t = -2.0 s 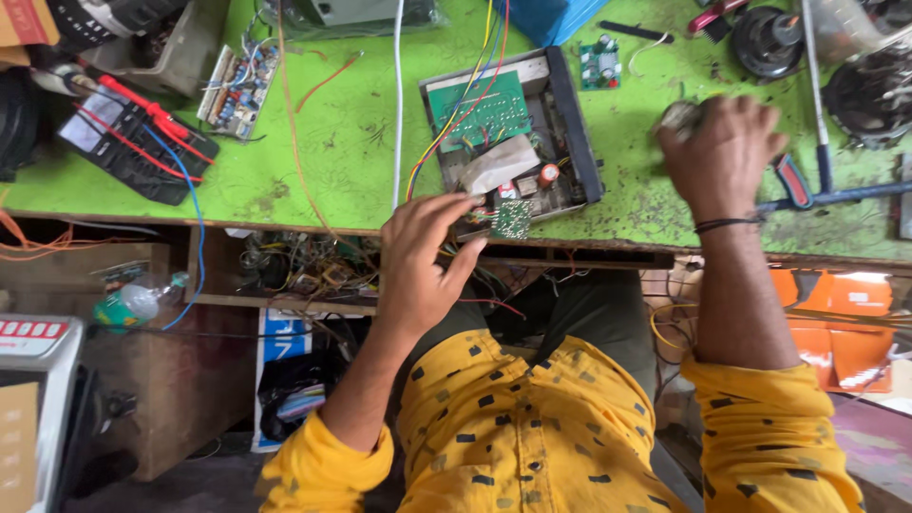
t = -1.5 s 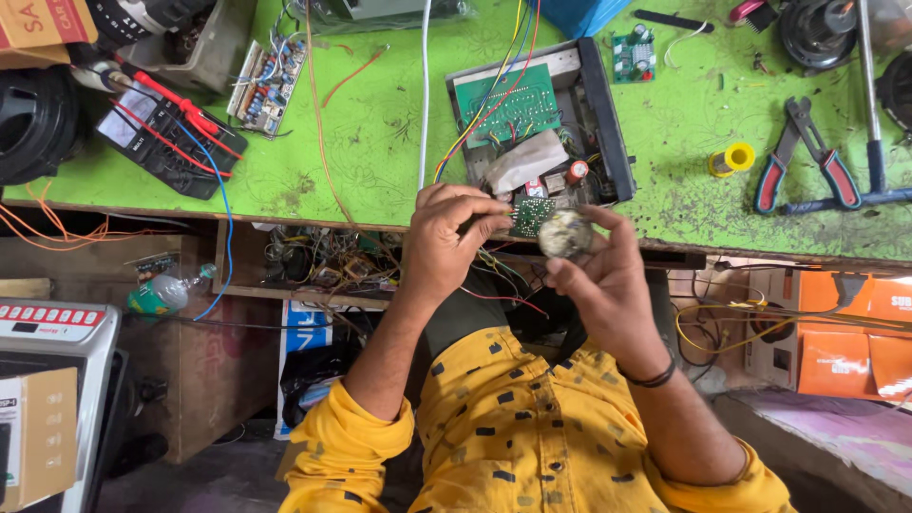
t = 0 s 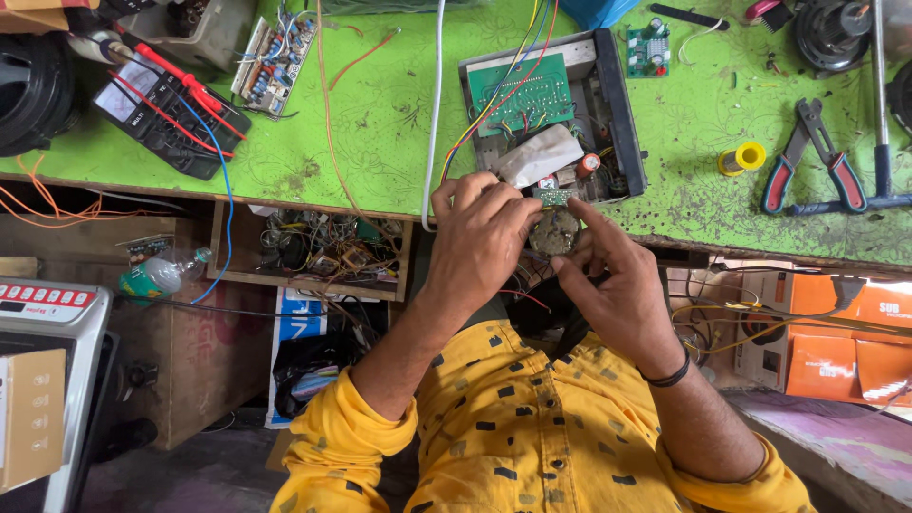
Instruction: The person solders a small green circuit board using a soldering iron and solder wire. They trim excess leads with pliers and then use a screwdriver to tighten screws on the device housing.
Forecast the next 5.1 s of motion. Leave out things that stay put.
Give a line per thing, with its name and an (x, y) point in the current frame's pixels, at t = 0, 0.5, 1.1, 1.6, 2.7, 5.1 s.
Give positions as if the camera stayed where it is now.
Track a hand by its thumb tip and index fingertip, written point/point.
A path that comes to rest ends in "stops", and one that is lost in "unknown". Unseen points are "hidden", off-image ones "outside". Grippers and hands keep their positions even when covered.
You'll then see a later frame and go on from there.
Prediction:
round flux tin: (553, 231) (554, 232) (555, 234) (704, 197) stops
left hand: (534, 220)/(536, 205) (533, 220)/(537, 205) (533, 224)/(539, 208) (529, 228)/(527, 216) (521, 217)/(513, 209) (520, 214)/(505, 211)
right hand: (558, 266)/(572, 202) (561, 266)/(572, 201) (562, 267)/(572, 202) (694, 219)/(744, 174) (542, 217)/(564, 158) unknown

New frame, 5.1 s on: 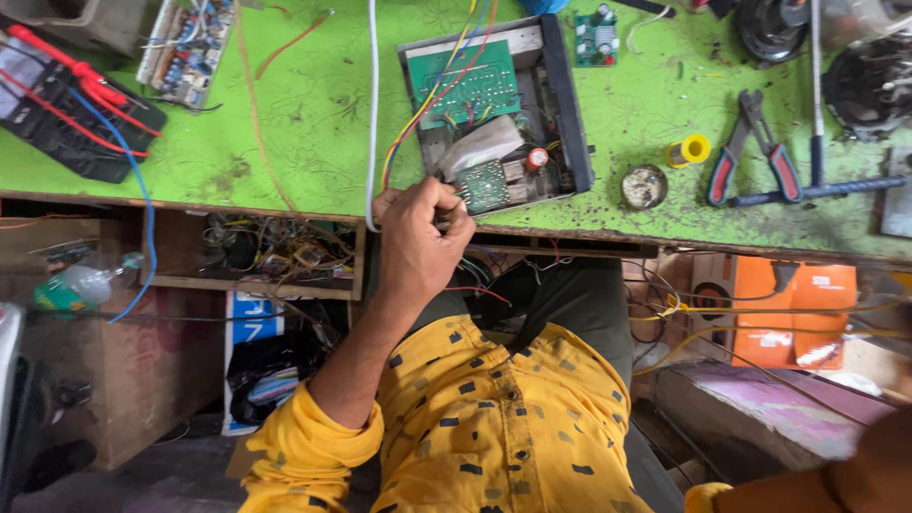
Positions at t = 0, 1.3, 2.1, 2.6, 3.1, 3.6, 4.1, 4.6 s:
blue soldering iron: hidden (806, 259) (624, 324) (602, 303) stops

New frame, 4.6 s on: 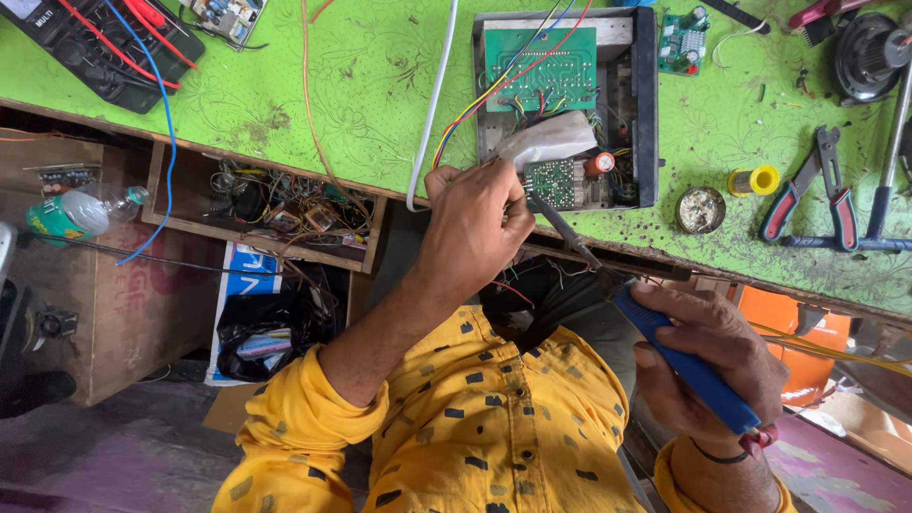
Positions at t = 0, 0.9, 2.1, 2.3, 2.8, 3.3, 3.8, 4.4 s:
small green circuit board: (550, 182) (550, 183) (549, 185) (548, 183) (548, 184) (548, 185) (549, 190) (551, 201)
blue soldering iron: (658, 335) (656, 333) (692, 344) (703, 343) (746, 331) (763, 295) (669, 184) (679, 351)
left hand: (523, 204)/(512, 201) (524, 204)/(512, 201) (525, 206)/(513, 201) (524, 206)/(512, 201) (521, 205)/(512, 200) (524, 206)/(511, 202) (527, 216)/(516, 187) (529, 220)/(535, 170)
right hand: (638, 335)/(675, 326) (638, 335)/(675, 323) (678, 355)/(723, 343) (690, 354)/(736, 347) (736, 356)/(793, 347) (713, 327)/(738, 310) (530, 235)/(585, 191) (682, 376)/(707, 357)

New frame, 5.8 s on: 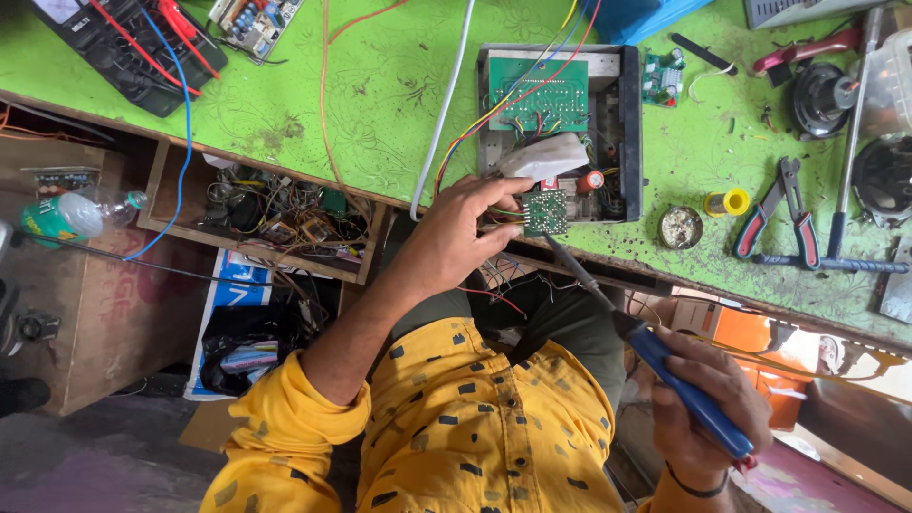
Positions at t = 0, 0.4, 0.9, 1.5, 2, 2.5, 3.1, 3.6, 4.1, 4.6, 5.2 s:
blue soldering iron: (657, 356) (647, 350) (643, 348) (647, 358) (644, 357) (640, 352) (690, 366) (717, 368) (707, 373) (766, 339) (749, 353)
left hand: (511, 233)/(529, 179) (513, 233)/(533, 187) (511, 232)/(531, 188) (510, 233)/(529, 185) (512, 232)/(527, 186) (511, 233)/(528, 187) (511, 233)/(525, 185) (505, 232)/(512, 184) (519, 237)/(524, 188) (519, 246)/(498, 179) (533, 244)/(521, 185)
right hand: (660, 382)/(680, 360) (644, 372)/(664, 349) (640, 368)/(660, 345) (646, 379)/(666, 356) (645, 377)/(663, 356) (640, 370)/(656, 348) (696, 394)/(708, 370) (675, 360)/(686, 360) (681, 372)/(688, 365) (779, 346)/(782, 338) (761, 377)/(771, 355)

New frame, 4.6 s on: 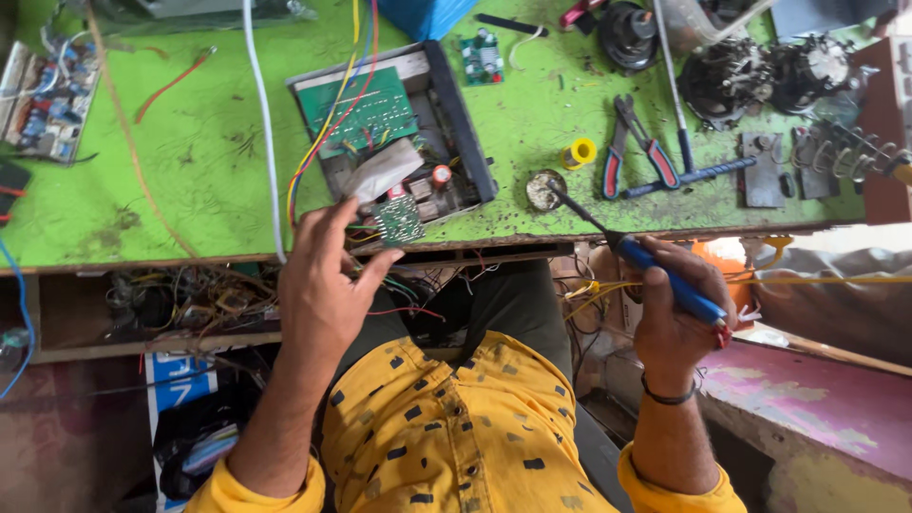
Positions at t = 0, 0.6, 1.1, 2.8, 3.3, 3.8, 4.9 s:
small green circuit board: (398, 221) (398, 220) (396, 224) (290, 200) stops
blue soldering iron: (648, 265) (622, 287) (530, 292) hidden outside hidden hidden
open device housing: (393, 137) (393, 137) (393, 137) (393, 137) (386, 140) (365, 153) (365, 144)
left hand: (400, 257)/(353, 200) (410, 250)/(378, 198) (410, 250)/(385, 198) (407, 268)/(369, 220) (494, 245)/(455, 184) (419, 246)/(386, 246) (367, 324)/(385, 328)
right hand: (660, 268)/(662, 259) (633, 306)/(643, 281) (527, 315)/(549, 287) unknown

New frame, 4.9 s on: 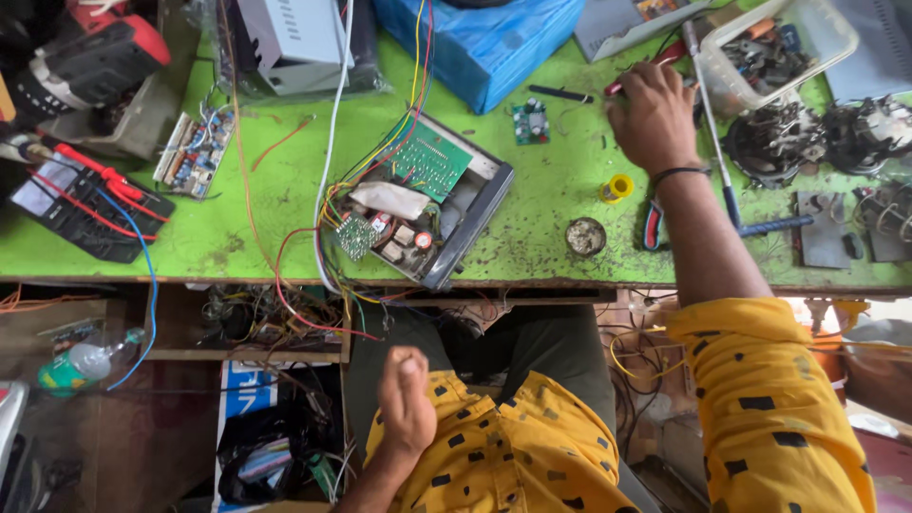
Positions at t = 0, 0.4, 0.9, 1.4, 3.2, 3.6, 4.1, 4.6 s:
wooden drawer: (506, 296) (499, 305) (501, 303) (493, 302) (474, 290) hidden hidden hidden
left hand: (411, 353)/(427, 360) (465, 336)/(463, 320) (492, 294)/(503, 298) (378, 304)/(388, 318) (404, 377)/(427, 281) (504, 377)/(443, 332) (527, 377)/(524, 346) (527, 402)/(533, 364)
right hand: (602, 95)/(613, 63) (555, 323)/(562, 302) (539, 305)/(552, 279) (544, 313)/(557, 295) (522, 301)/(495, 243) (486, 430)/(485, 386) (479, 440)/(476, 404) (487, 411)/(479, 373)

